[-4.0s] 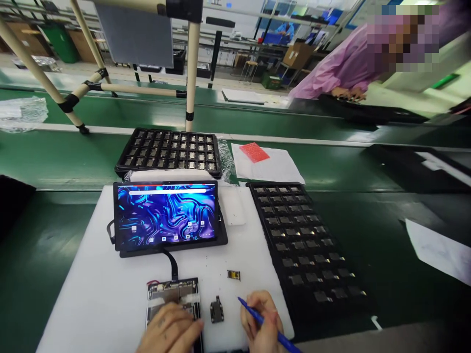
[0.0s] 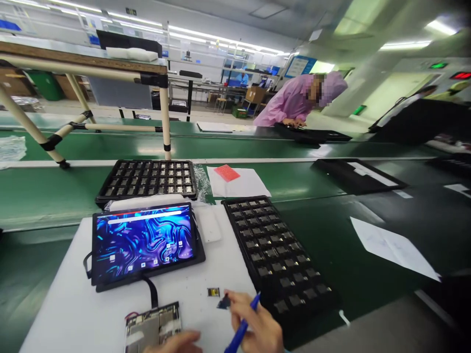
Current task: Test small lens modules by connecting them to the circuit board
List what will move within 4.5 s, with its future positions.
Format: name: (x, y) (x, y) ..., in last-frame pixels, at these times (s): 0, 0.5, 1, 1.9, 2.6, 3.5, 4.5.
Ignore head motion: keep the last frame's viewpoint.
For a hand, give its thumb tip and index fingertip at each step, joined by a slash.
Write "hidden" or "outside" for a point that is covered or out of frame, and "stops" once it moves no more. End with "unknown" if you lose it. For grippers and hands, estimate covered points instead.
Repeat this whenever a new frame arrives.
blue pen: (243, 326) (238, 322) (235, 319) (217, 346) (215, 348) (220, 352) (198, 347)
small dark metal-backed circuit module: (224, 302) hidden hidden (180, 349) (180, 349) (182, 352) (188, 310)
tiny yellow and black module: (213, 292) (213, 292) (214, 300) (198, 344) (197, 346) (196, 347) hidden

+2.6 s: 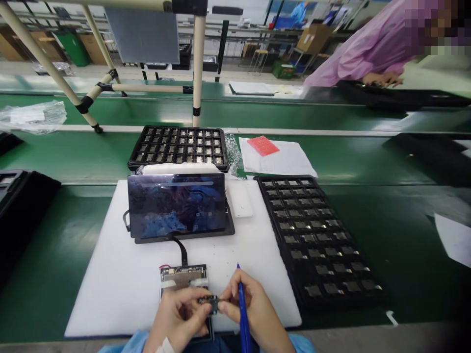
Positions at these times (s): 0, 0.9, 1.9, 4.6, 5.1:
blue pen: (243, 310) (248, 315) (224, 303) hidden hidden
small dark metal-backed circuit module: (209, 303) (210, 305) (214, 272) hidden hidden
left hand: (215, 304)/(214, 300) (215, 302)/(212, 298) (200, 298)/(201, 280) unknown
right hand: (219, 309)/(235, 298) (217, 301)/(238, 304) (217, 275)/(227, 289) unknown

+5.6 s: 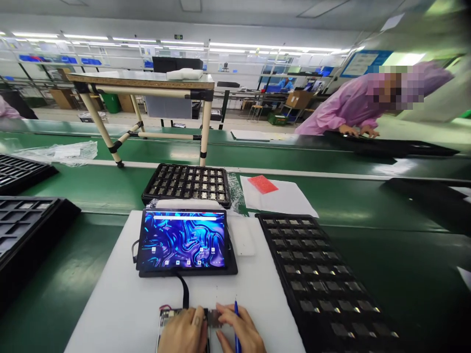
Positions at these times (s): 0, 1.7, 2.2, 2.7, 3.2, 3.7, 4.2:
small dark metal-backed circuit module: hidden hidden outside (233, 348) stops

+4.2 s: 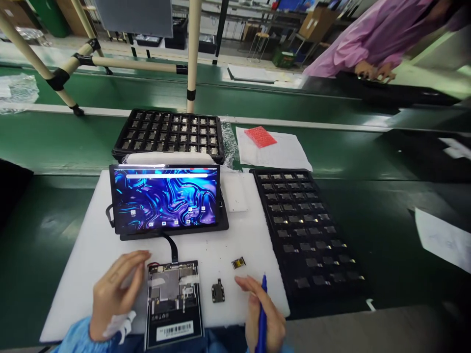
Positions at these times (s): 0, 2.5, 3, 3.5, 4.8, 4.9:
blue pen: (263, 315) (296, 290) (255, 288) (253, 289) (243, 308) (243, 308)
small dark metal-backed circuit module: (218, 291) (275, 269) hidden hidden (203, 301) (203, 300)
tiny yellow and black module: (238, 263) (238, 263) (236, 264) (231, 274) hidden hidden
right hand: (251, 292)/(242, 281) (270, 267)/(290, 273) (234, 281)/(240, 282) (231, 274)/(242, 279) (218, 300)/(229, 301) (217, 300)/(229, 302)

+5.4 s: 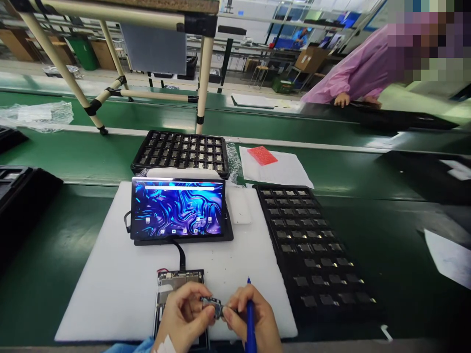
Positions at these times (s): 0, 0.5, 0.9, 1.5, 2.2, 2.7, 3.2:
blue pen: (250, 320) (249, 320) (244, 320) (251, 317) (241, 305) (236, 299) (232, 297)
small dark metal-backed circuit module: (212, 306) (212, 306) (212, 305) (211, 305) (211, 323) (213, 279) (210, 279)
left hand: (218, 307)/(210, 299) (219, 309)/(212, 301) (220, 309)/(214, 304) (217, 308)/(211, 301) (205, 324)/(207, 331) (188, 291)/(197, 285) (188, 288)/(199, 282)

